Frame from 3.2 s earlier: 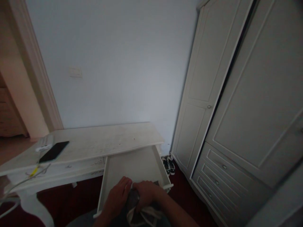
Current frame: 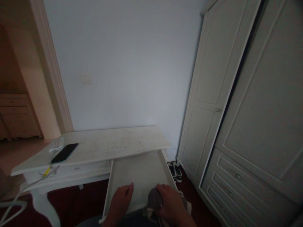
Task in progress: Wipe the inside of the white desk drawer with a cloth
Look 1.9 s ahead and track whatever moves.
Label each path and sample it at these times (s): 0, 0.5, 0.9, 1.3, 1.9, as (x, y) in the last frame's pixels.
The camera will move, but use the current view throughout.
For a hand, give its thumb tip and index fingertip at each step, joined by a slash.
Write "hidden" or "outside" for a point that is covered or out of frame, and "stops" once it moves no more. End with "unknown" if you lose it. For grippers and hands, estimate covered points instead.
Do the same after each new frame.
brown patterned cloth: (159, 203) (145, 205) (152, 202) (146, 204) (132, 207)
right hand: (152, 215)/(153, 191) (142, 214)/(145, 192) (149, 206)/(152, 188) (144, 210)/(147, 189) (131, 224)/(134, 198)

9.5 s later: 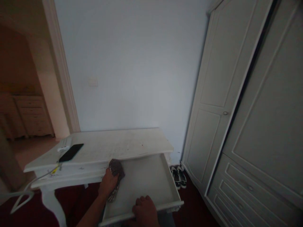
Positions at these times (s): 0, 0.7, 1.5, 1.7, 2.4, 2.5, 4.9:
brown patterned cloth: (116, 175) (123, 186) (128, 187) (130, 183) (135, 166) (140, 166) hidden
left hand: (117, 172)/(113, 168) (113, 193)/(123, 181) (117, 180)/(118, 169) (117, 181)/(116, 168) (115, 184)/(118, 169) (115, 183)/(118, 169) unknown
right hand: (124, 226)/(133, 213) (126, 222)/(132, 212) (123, 202)/(130, 185) (116, 204)/(124, 183) (135, 171)/(135, 162) (140, 170)/(140, 161) unknown

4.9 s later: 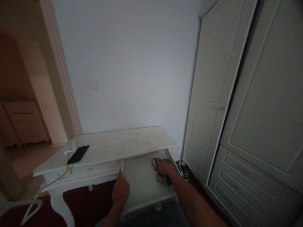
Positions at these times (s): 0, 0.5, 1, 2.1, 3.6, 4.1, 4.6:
brown patterned cloth: hidden (154, 182) (137, 179) (135, 183) (161, 178) (161, 179) (155, 182)

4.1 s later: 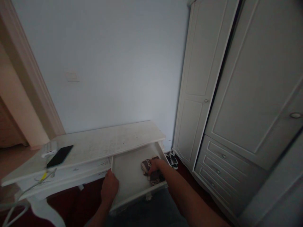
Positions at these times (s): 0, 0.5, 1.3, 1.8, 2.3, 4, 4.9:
brown patterned cloth: (151, 170) (146, 174) (138, 180) (135, 161) (151, 170) hidden (129, 179)

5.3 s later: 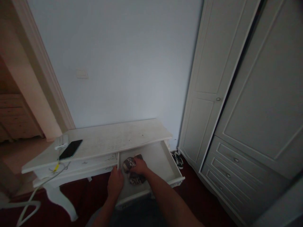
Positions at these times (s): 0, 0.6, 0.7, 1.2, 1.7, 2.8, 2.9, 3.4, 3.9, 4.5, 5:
brown patterned cloth: (134, 170) (139, 164) (141, 163) (146, 161) (151, 160) (160, 170) (159, 170) (133, 177) (154, 161) (135, 163) (158, 169)
right hand: (129, 172)/(132, 163) (135, 166)/(138, 157) (137, 165)/(139, 156) (142, 162)/(145, 154) (146, 161)/(148, 152) (155, 168)/(158, 162) (155, 173)/(157, 168) (128, 187)/(129, 175) (148, 160)/(152, 155) (131, 165)/(136, 155) (157, 166)/(157, 159)

